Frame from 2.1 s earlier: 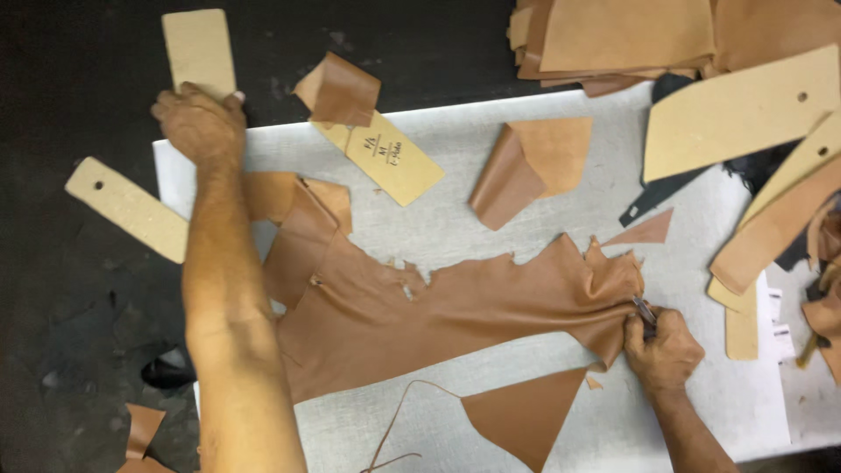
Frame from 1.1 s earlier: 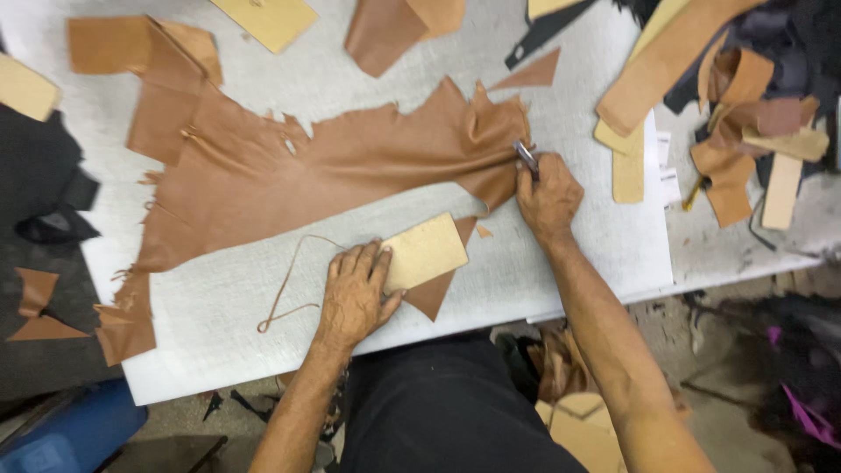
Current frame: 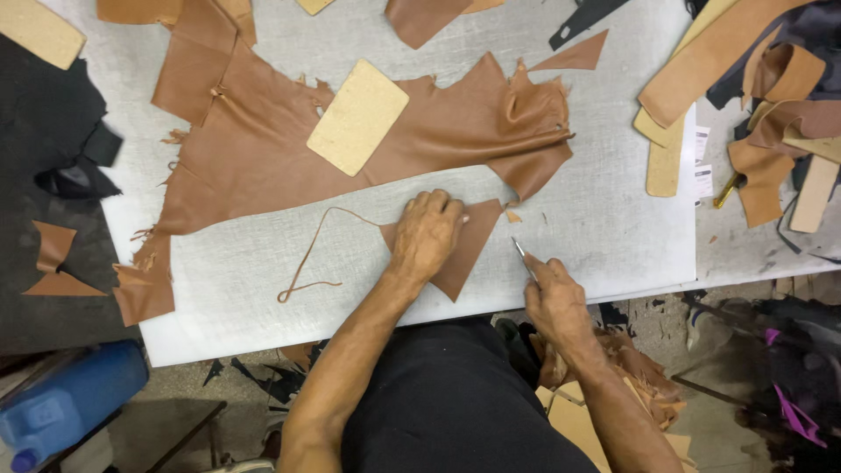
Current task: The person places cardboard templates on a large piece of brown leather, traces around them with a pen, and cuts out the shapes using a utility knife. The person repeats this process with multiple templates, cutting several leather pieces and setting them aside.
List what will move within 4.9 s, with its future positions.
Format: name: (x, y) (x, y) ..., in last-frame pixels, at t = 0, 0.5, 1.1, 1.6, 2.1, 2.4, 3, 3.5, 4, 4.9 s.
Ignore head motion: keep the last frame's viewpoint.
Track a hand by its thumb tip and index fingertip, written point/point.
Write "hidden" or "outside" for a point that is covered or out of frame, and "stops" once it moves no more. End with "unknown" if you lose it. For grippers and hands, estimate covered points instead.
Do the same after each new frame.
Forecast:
large ragged brown leather piece: (355, 145) (355, 145) (355, 145) (355, 145) (355, 145) (355, 145) (365, 141) (380, 119) (377, 139) (365, 188)
triangular brown leather piece: (453, 250) (445, 233) (441, 230) (450, 233) (568, 98) outside hidden hidden hidden outside
metal utility knife: (526, 260) (384, 227) (434, 257) (468, 225) (610, 124) (583, 141) (601, 120) (626, 115) (600, 169) hidden
left hand: (461, 218)/(455, 210) (360, 209)/(347, 201) (413, 274)/(394, 238) (419, 250)/(394, 221) (555, 49)/(558, 33) outside (179, 165)/(136, 173) (177, 191)/(157, 192) (184, 265)/(154, 244) (564, 234)/(573, 165)
right hand: (534, 288)/(529, 260) (393, 261)/(389, 231) (463, 269)/(440, 251) (492, 244)/(474, 226) (618, 133)/(624, 113) (592, 145)/(595, 127) (590, 113)/(598, 106) (591, 128)/(597, 128) (578, 173)/(591, 176) outside

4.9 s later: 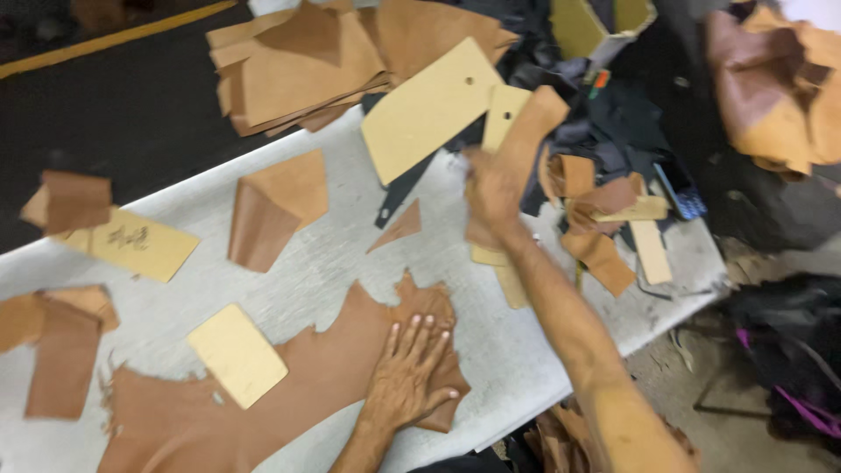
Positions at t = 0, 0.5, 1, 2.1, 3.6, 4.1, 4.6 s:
large ragged brown leather piece: (289, 394) (298, 363) (283, 357) (278, 354) (289, 336) (283, 343) (276, 332)
metal utility knife: hidden hidden hidden (494, 218) hidden (559, 260) (369, 292)
wide cardboard template with hole: (428, 109) hidden hidden (350, 157) stops
long narrow cardboard template with hole: (499, 131) (499, 131) (499, 131) (487, 151) hidden (472, 186) (309, 340)
left hand: (452, 396)/(438, 333) (295, 374)/(252, 336) (298, 405)/(271, 362) (254, 401)/(250, 394) (131, 457)/(111, 452) (129, 467)/(117, 469) outside/(97, 472)

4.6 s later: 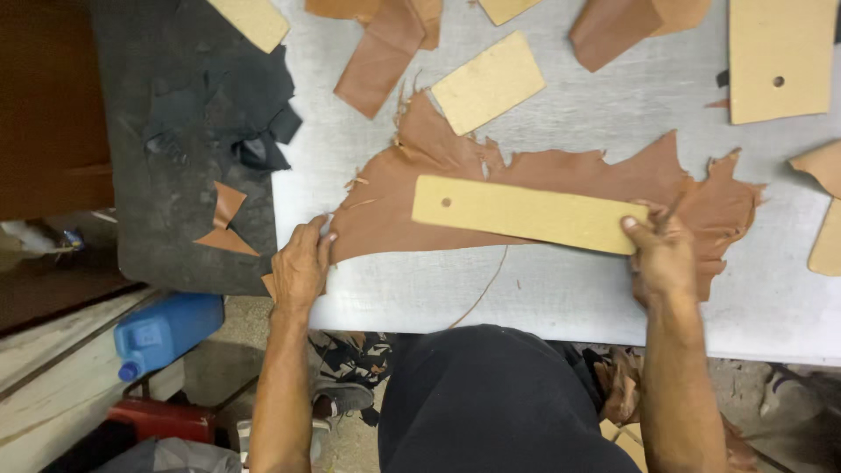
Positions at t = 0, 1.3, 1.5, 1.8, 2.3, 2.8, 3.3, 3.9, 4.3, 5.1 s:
metal utility knife: (670, 210) (571, 250) (567, 250) (562, 246) (593, 243) (599, 255) (587, 253) (432, 195) (386, 194) (600, 199)
long narrow cardboard template with hole: (532, 215) (472, 218) (470, 220) (464, 217) (496, 222) (495, 220) (486, 219) (456, 216) (463, 215) (478, 217)
left hand: (329, 236)/(320, 218) (383, 250)/(381, 233) (384, 249)/(381, 235) (381, 247)/(379, 230) (413, 256)/(406, 235) (393, 249)/(351, 218) (397, 250)/(394, 229) (453, 267)/(429, 220) (453, 274)/(439, 235) (488, 269)/(475, 227)
right hand: (636, 217)/(638, 206) (568, 243)/(576, 222) (570, 244)/(577, 224) (568, 247)/(571, 224) (589, 239)/(594, 218) (597, 250)/(603, 227) (588, 244)/(597, 222) (468, 211)/(444, 189) (414, 214)/(391, 187) (632, 219)/(612, 193)

